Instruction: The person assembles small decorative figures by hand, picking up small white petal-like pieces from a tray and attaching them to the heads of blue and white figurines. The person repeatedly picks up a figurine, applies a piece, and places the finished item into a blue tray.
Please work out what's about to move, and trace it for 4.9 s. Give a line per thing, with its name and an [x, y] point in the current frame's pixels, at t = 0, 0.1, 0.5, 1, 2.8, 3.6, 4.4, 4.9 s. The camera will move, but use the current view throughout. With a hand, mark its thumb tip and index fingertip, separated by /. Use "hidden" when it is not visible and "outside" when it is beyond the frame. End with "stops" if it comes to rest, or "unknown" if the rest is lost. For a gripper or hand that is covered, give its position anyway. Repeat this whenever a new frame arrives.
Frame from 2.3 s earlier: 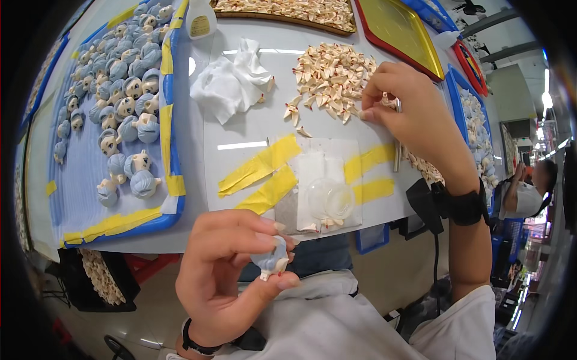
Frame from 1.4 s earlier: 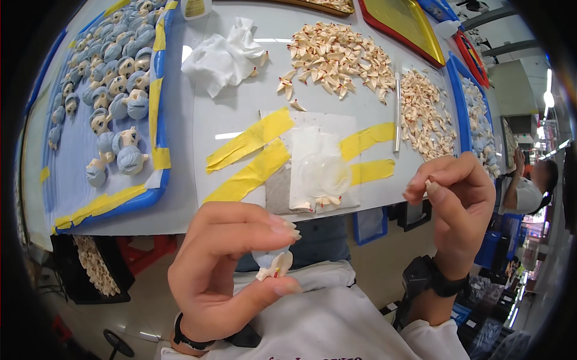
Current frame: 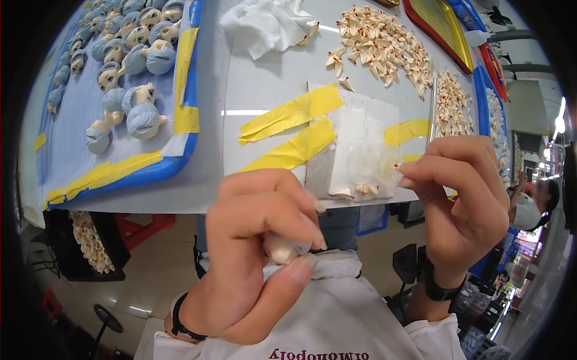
blue-haired figurine head: [286, 247] [284, 250] [320, 260] [345, 271] hidden hidden hidden hidden
blue-haired figurine head: [144, 121] [144, 121] [144, 121] [144, 121] [144, 121] [80, 131] [298, 245] [319, 247]
small cream petal-shaped ear piece: [398, 167] [398, 166] [427, 203] [367, 269] hidden hidden hidden hidden
small cream petal-shaped ear piece: hidden hidden hidden hidden hidden hidden [392, 163] [403, 197]
left hand: [315, 271]/[292, 231] [318, 278]/[290, 228] [335, 319]/[309, 228] [359, 316]/[333, 233] [133, 115]/[126, 77] [102, 132]/[94, 110] [324, 283]/[285, 199] [355, 317]/[317, 204]
right hand: [414, 177]/[423, 168] [416, 176]/[424, 170] [421, 222]/[437, 203] [374, 280]/[394, 262] [477, 153]/[479, 135] [496, 146]/[493, 145] [411, 163]/[421, 154] [399, 202]/[424, 188]

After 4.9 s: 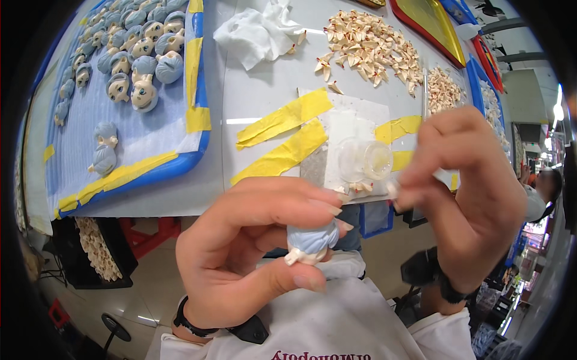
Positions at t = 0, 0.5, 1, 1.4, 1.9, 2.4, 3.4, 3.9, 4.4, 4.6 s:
blue-haired figurine head: [311, 240] [341, 260] [295, 236] [288, 231] [289, 239] [307, 254] [328, 252] [327, 254] [346, 253] [449, 195]
small cream petal-shaped ear piece: [392, 190] [361, 267] [318, 241] [311, 238] [311, 247] [288, 254] [299, 256] [304, 256] hidden hidden
small cream petal-shaped ear piece: hidden hidden hidden [372, 60] [468, 166] [413, 159] [404, 166] [348, 252] [374, 251] hidden
left hand: [346, 305]/[308, 200] [346, 285]/[340, 243] [335, 285]/[292, 214] [314, 264]/[286, 206] [333, 285]/[282, 205] [335, 279]/[317, 250] [355, 302]/[319, 211] [339, 308]/[300, 227] [364, 277]/[350, 230] [341, 257]/[322, 219]
right hand: [390, 196]/[412, 180] [364, 243]/[390, 254] [449, 99]/[449, 69] [389, 60]/[388, 49] [471, 160]/[475, 142] [423, 163]/[432, 152] [409, 176]/[423, 166] [351, 255]/[368, 250] [341, 299]/[376, 213] [463, 201]/[469, 154]

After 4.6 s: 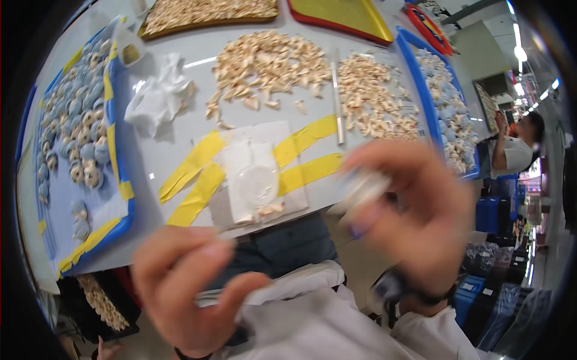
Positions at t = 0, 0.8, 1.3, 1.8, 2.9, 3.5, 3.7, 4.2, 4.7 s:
blue-haired figurine head: [81, 229] [81, 229] [65, 201] [36, 236] [174, 257] [239, 272] [256, 272] [283, 288] [239, 271]
small cream petal-shaped ear piece: hidden hidden [404, 98] [420, 126] [294, 156] [246, 190] [258, 248] [271, 301] [229, 276]
left hand: [244, 286]/[192, 262] [90, 214]/[72, 175] [68, 203]/[67, 182] [68, 248]/[60, 206] [159, 284]/[150, 233] [215, 309]/[191, 255] [238, 309]/[210, 256] [268, 317]/[244, 281] [256, 312]/[202, 262]
right hand: [374, 200]/[371, 141] [413, 130]/[409, 111] [412, 104]/[415, 101] [424, 130]/[424, 116] [304, 152]/[308, 138] [259, 189]/[257, 173] [248, 257]/[261, 234] [272, 285]/[277, 294] [315, 150]/[326, 114]

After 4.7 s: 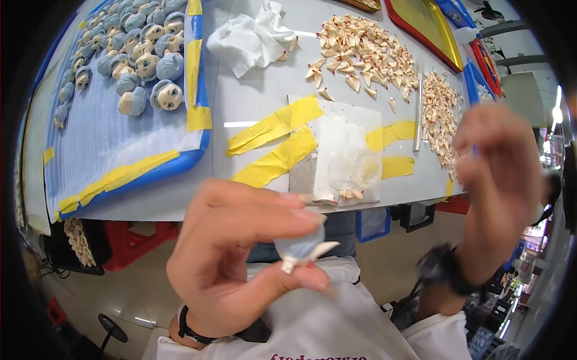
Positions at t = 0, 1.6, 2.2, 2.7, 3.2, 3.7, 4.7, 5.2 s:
blue-haired figurine head: [299, 246] [304, 255] [314, 268] [314, 237] [325, 255] [369, 245] hidden hidden
blue-haired figurine head: [167, 95] [167, 95] [167, 95] [167, 95] [167, 95] [167, 95] [101, 109] [245, 222]
small cream petal-shaped ear piece: [323, 249] [296, 259] [291, 245] [287, 231] [302, 260] hidden hidden hidden
small cream petal-shaped ear piece: hidden [449, 150] [390, 164] [393, 174] [346, 255] hidden hidden hidden
small cream petal-shaped ear piece: hidden hidden hidden hidden hidden hidden [457, 135] [458, 149]
left hand: [335, 292]/[299, 228] [336, 291]/[305, 234] [326, 289]/[315, 254] [331, 271]/[296, 195] [343, 300]/[308, 221] [374, 286]/[375, 239] [102, 124]/[94, 97] [259, 264]/[223, 179]
right hand: [440, 152]/[457, 128] [455, 152]/[453, 140] [404, 172]/[414, 164] [395, 189]/[412, 175] [358, 246]/[374, 248] [359, 311]/[393, 207] [464, 140]/[465, 134] [491, 161]/[491, 154]

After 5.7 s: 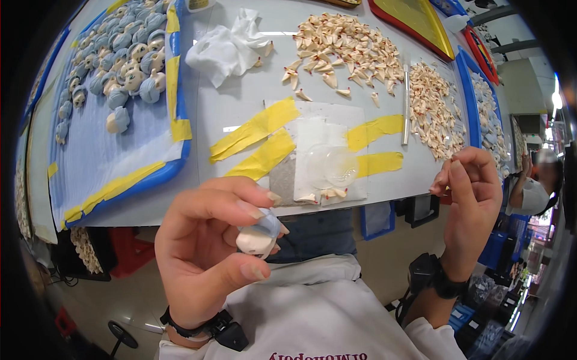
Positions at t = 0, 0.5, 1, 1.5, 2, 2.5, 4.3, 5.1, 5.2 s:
blue-haired figurine head: [258, 234] [256, 235] [257, 230] [269, 247] [296, 262] [287, 243] [278, 240] [297, 253] [292, 252]
small cream petal-shaped ear piece: [450, 162] [444, 149] [413, 137] [354, 175] [321, 269] [311, 245] hidden [274, 257] [270, 257]
small cream petal-shaped ear piece: hidden hidden hidden hidden hidden hidden [357, 167] [317, 253] [310, 250]
left hand: [270, 269]/[231, 198] [269, 275]/[234, 221] [274, 272]/[254, 223] [298, 280]/[269, 224] [310, 297]/[285, 240] [309, 274]/[277, 220] [297, 274]/[259, 193] [309, 299]/[282, 221] [307, 290]/[281, 222]
right hand: [456, 165]/[452, 150] [438, 154]/[442, 137] [412, 138]/[423, 122] [376, 173]/[367, 154] [331, 243]/[343, 250] [415, 162]/[435, 136] [378, 171]/[381, 165] [332, 248]/[331, 249] [327, 251]/[327, 246]

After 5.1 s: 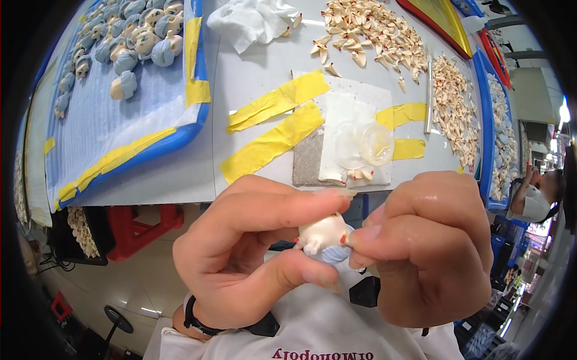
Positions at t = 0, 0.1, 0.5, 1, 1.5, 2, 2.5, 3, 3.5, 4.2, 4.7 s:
blue-haired figurine head: [325, 238] [318, 237] [451, 176] hidden hidden hidden hidden hidden hidden hidden hidden
blue-haired figurine head: [166, 52] [166, 52] [166, 52] [166, 52] [94, 81] [247, 231] [265, 220] [285, 220] [276, 226] [292, 227] [274, 225]
small cream petal-shaped ear piece: hidden hidden hidden hidden [470, 118] [483, 153] [411, 148] [369, 134] [376, 138] [409, 171] [412, 146]
left hand: [336, 290]/[309, 201] [333, 280]/[308, 202] [319, 220]/[286, 149] [128, 93]/[132, 56] [93, 105]/[91, 103] [248, 275]/[235, 193] [280, 254]/[241, 191] [287, 253]/[273, 181] [296, 290]/[259, 187] [317, 291]/[278, 199] [288, 289]/[262, 195]
right hand: [361, 232]/[366, 233] [355, 236]/[361, 230] [467, 184]/[473, 144] [494, 145]/[497, 127] [475, 124]/[476, 120] [484, 158]/[486, 144] [420, 148]/[432, 133] [382, 140]/[389, 120] [403, 135]/[409, 123] [409, 171]/[428, 152] [421, 152]/[434, 138]

